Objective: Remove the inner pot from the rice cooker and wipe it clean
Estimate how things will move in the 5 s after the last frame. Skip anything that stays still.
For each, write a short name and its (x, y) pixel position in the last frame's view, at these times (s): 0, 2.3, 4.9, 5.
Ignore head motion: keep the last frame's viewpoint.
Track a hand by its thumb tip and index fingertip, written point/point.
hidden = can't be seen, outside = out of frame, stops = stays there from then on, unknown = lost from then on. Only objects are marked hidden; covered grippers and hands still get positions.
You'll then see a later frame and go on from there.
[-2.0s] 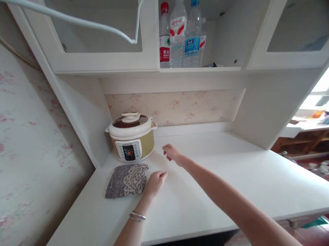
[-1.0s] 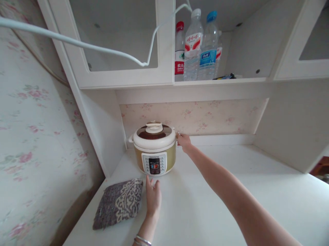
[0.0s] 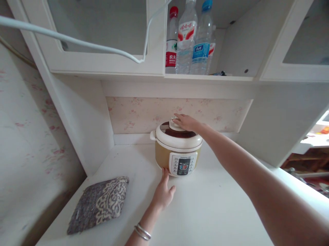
white and brown cooker lid: (178, 133) (222, 148) (225, 158) (225, 158)
gold inner pot with black lining: hidden (178, 134) (177, 110) (171, 108)
left hand: (174, 186)/(166, 169) (171, 186)/(166, 168) (163, 111)/(161, 115) unknown
right hand: (173, 121)/(174, 115) (222, 157)/(221, 155) (200, 104)/(199, 113) (195, 104)/(194, 113)

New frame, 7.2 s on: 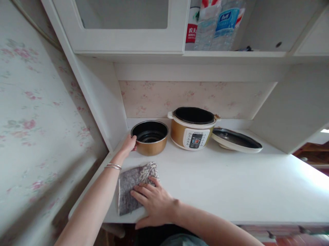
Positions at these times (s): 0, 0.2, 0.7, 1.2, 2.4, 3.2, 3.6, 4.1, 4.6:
gray patterned cloth: (136, 187) (156, 200) (170, 207) (171, 198) (173, 197) (172, 192) (171, 170) (174, 158) (188, 147)
right hand: (136, 227)/(132, 191) (161, 234)/(153, 199) (184, 228)/(170, 210) (181, 232)/(171, 190) (182, 219)/(175, 186) (177, 229)/(172, 189) (178, 186)/(171, 168) (182, 170)/(176, 156) (190, 147)/(186, 140)

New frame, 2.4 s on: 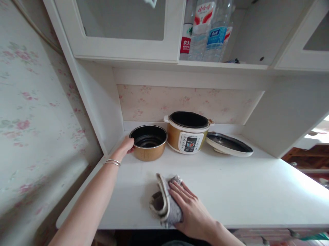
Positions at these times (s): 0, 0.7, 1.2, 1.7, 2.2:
gray patterned cloth: (167, 200) (166, 195) (166, 173) (170, 161) (182, 150)
right hand: (176, 222)/(169, 189) (170, 233)/(166, 192) (172, 189)/(166, 171) (177, 173)/(171, 158) (184, 149)/(180, 143)

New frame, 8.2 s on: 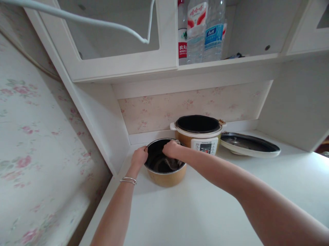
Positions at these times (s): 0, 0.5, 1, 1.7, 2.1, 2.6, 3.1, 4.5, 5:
gold inner pot with black lining: (166, 163) (166, 163) (166, 164) (165, 164) (166, 162) (157, 160) (174, 156) stops
gray patterned cloth: (174, 160) (169, 162) (155, 154) (160, 156) (171, 163) (192, 146) (215, 152) (204, 121) (204, 126)
left hand: (148, 149)/(149, 150) (147, 149)/(148, 150) (148, 149)/(149, 150) (148, 149)/(149, 150) (147, 149)/(148, 151) (142, 145)/(142, 149) (233, 187)/(236, 156) (203, 127)/(205, 128) (214, 127)/(212, 126)
right hand: (166, 157)/(165, 158) (168, 158)/(169, 159) (155, 147)/(152, 149) (163, 154)/(162, 158) (174, 163)/(173, 161) (205, 145)/(200, 140) (230, 159)/(224, 151) (220, 173)/(219, 178) (220, 175)/(219, 179)

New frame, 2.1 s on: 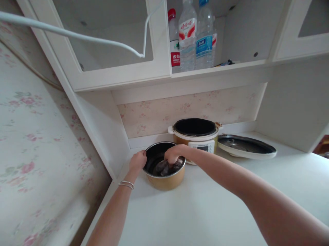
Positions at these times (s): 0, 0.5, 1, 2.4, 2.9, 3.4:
gold inner pot with black lining: (164, 166) (155, 164) (171, 160) stops
gray patterned cloth: (169, 166) (187, 150) (209, 155) (201, 124) (200, 129) (210, 127)
left hand: (146, 153)/(147, 155) (140, 149)/(140, 153) (226, 188)/(228, 158) (199, 131)/(202, 131) (210, 130)/(208, 129) (211, 131)/(216, 128)
right hand: (172, 167)/(170, 164) (198, 148)/(194, 143) (223, 161)/(218, 153) (217, 175)/(216, 180) (217, 177)/(216, 181) (217, 178)/(216, 183)

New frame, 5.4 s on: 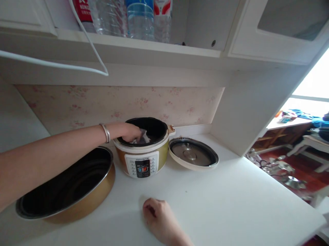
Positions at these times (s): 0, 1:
left hand: (132, 140)/(137, 141) (146, 137)/(150, 134)

